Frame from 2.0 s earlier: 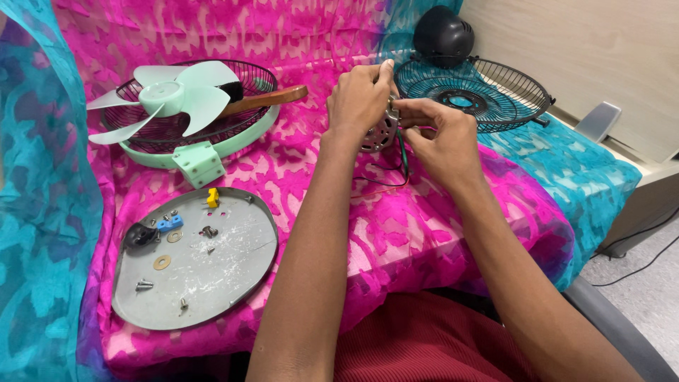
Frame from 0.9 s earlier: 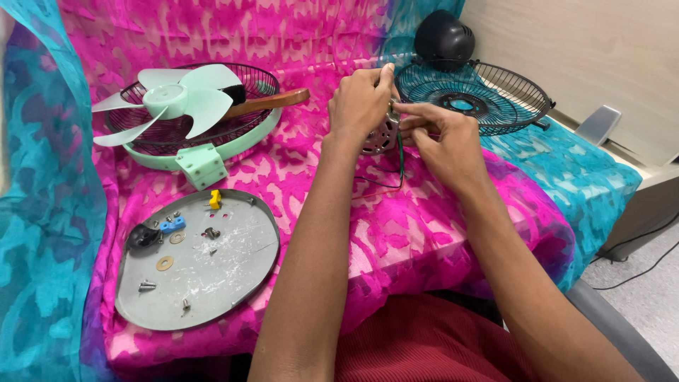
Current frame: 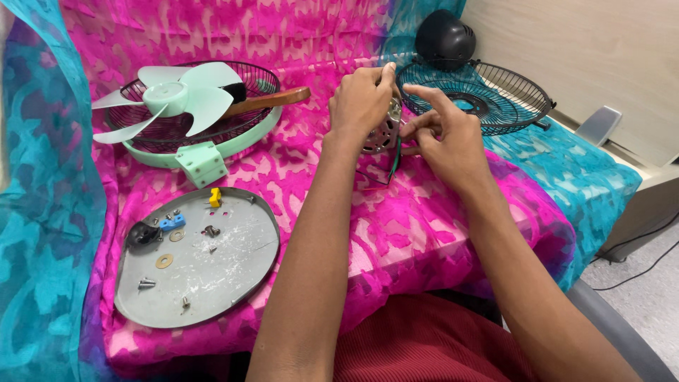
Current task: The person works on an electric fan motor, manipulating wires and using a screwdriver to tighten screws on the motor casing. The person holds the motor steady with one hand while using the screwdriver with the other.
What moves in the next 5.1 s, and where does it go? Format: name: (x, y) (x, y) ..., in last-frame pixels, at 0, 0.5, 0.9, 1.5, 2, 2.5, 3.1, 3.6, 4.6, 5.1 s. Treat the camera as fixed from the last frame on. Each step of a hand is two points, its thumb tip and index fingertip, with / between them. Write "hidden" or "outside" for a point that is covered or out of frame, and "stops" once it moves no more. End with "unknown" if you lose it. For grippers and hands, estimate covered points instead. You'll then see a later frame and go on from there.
left hand: (391, 65)/(393, 94) (391, 64)/(392, 94) (390, 65)/(392, 94) (391, 66)/(392, 94) (390, 66)/(391, 93) (390, 66)/(393, 93) (390, 66)/(392, 94) (391, 66)/(393, 93) (390, 66)/(391, 91) (375, 55)/(387, 85)
right hand: (427, 134)/(408, 106) (417, 131)/(403, 121) (414, 132)/(403, 111) (413, 133)/(405, 118) (419, 128)/(409, 123) (427, 129)/(409, 108) (417, 130)/(403, 97) (414, 134)/(398, 101) (423, 122)/(406, 97) (394, 136)/(405, 90)

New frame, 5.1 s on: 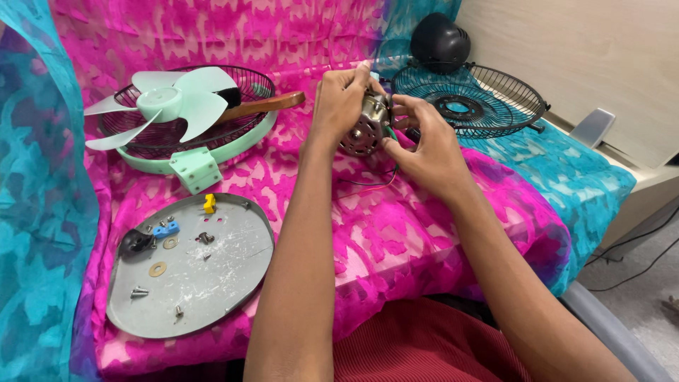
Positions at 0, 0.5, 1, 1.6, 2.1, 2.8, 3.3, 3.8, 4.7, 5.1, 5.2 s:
metal fan motor with wires: (368, 124) (363, 120) (356, 137) (360, 136) (361, 103) (377, 93) (376, 83) (367, 126) (372, 139) stops
left hand: (365, 60)/(379, 90) (341, 74)/(364, 86) (334, 62)/(360, 82) (371, 151)/(339, 116) (318, 75)/(373, 122) (382, 107)/(356, 68) (399, 120)/(372, 74) (393, 149)/(345, 111) (393, 159)/(335, 112) (388, 159)/(356, 109) (385, 161)/(353, 112)
right hand: (386, 141)/(396, 95) (357, 134)/(395, 97) (344, 141)/(387, 110) (383, 158)/(376, 133) (388, 143)/(391, 81) (397, 126)/(417, 67) (411, 107)/(407, 67) (400, 140)/(388, 112) (429, 150)/(430, 138) (429, 154)/(445, 116) (443, 131)/(456, 99)

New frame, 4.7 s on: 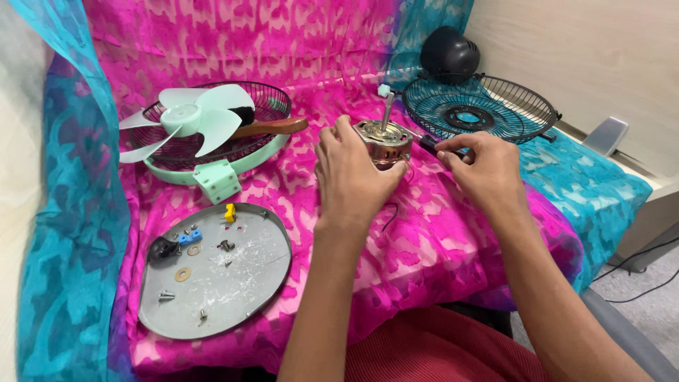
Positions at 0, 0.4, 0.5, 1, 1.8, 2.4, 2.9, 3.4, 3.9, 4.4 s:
metal fan motor with wires: (384, 146) (383, 145) (380, 148) (384, 143) (381, 146) (380, 148) (372, 149) (364, 139) (357, 149) (357, 152)
black-handled screwdriver: (433, 146) (433, 146) (433, 146) (428, 145) (524, 98) (493, 117) (467, 141) (458, 161) (437, 185) (465, 157)
left hand: (405, 166)/(349, 120) (399, 166)/(369, 118) (397, 168)/(367, 121) (401, 167)/(370, 116) (387, 170)/(362, 110) (375, 157)/(389, 118) (365, 152)/(379, 117) (373, 157)/(366, 116) (358, 166)/(347, 138) (356, 164)/(345, 146)
right hand: (440, 157)/(441, 145) (440, 161)/(457, 124) (454, 139)/(467, 108) (434, 166)/(443, 135) (571, 84)/(585, 84) (538, 101)/(547, 97) (499, 128)/(501, 126) (468, 173)/(468, 160) (454, 174)/(446, 164) (484, 155)/(484, 141)

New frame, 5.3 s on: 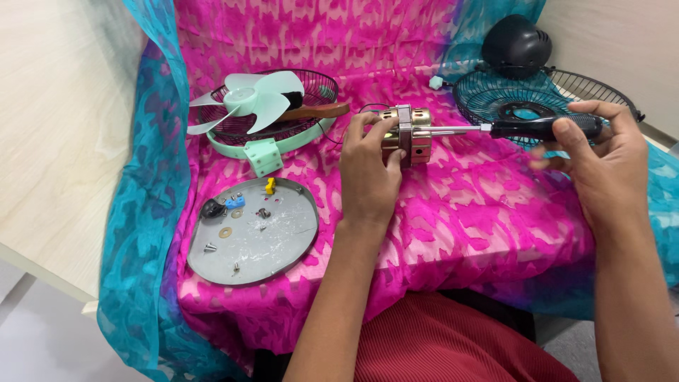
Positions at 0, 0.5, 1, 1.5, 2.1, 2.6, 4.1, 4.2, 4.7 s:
metal fan motor with wires: (405, 135) (405, 132) (404, 131) (405, 132) (400, 134) (402, 133) (404, 132) (403, 131) (440, 124)
black-handled screwdriver: (509, 128) (510, 124) (504, 128) (501, 134) (497, 135) (499, 132) (506, 122) (506, 122) (443, 149)
left hand: (401, 153)/(396, 117) (399, 152)/(395, 116) (399, 150)/(394, 115) (398, 148)/(394, 115) (394, 149)/(393, 117) (395, 150)/(393, 117) (400, 148)/(392, 129) (403, 147)/(392, 129) (430, 159)/(428, 130)
right hand: (564, 125)/(576, 117) (590, 113)/(575, 101) (580, 108)/(549, 124) (577, 111)/(562, 112) (580, 111)/(549, 125) (585, 107)/(550, 123) (578, 110)/(567, 96) (577, 107)/(566, 98) (484, 137)/(481, 150)

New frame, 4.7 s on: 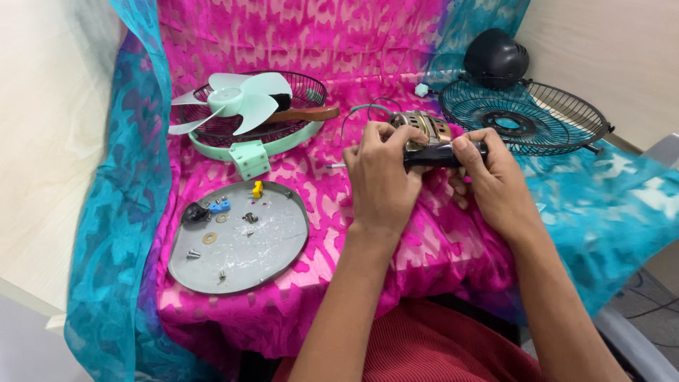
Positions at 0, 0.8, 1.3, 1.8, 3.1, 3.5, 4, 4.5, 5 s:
metal fan motor with wires: (421, 133) (413, 135) (407, 133) (406, 133) (407, 128) (404, 132) (406, 131) (407, 133) (402, 126)
black-handled screwdriver: (424, 157) (503, 138) (480, 152) (482, 153) (471, 143) (471, 139) (465, 146) (475, 136) (482, 128)
left hand: (412, 167)/(410, 138) (427, 183)/(411, 99) (422, 162)/(406, 95) (421, 165)/(413, 106) (414, 161)/(409, 93) (413, 161)/(407, 99) (411, 163)/(410, 101) (413, 163)/(403, 90) (420, 147)/(393, 99)
right hand: (463, 146)/(460, 159) (570, 125)/(560, 132) (500, 174)/(503, 151) (497, 174)/(495, 143) (483, 151)/(475, 135) (494, 164)/(477, 117) (477, 175)/(462, 146) (490, 149)/(486, 126) (494, 141)/(498, 128)

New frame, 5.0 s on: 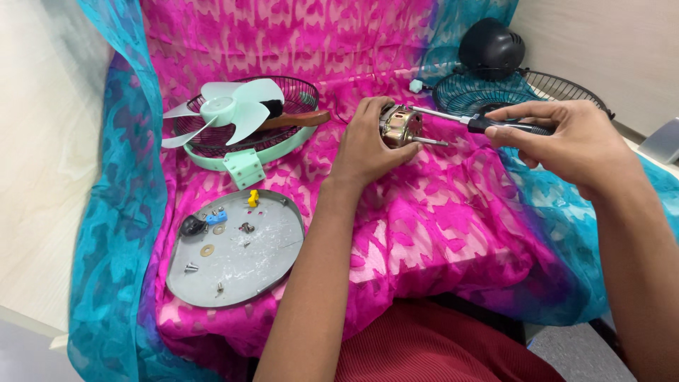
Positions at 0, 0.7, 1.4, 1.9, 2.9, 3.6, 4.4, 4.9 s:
black-handled screwdriver: (480, 124) (480, 123) (482, 128) (483, 118) (490, 104) (489, 105) (477, 120) (477, 112)
left hand: (417, 146)/(388, 99) (409, 151)/(387, 99) (410, 152)/(385, 98) (410, 152)/(386, 97) (409, 152)/(385, 99) stops
right hand: (492, 137)/(496, 124) (488, 147)/(493, 119) (486, 150)/(491, 121) (491, 139)/(510, 105) (548, 104)/(556, 87) (549, 92)/(554, 76) (543, 94)/(513, 118) (540, 98)/(524, 107)

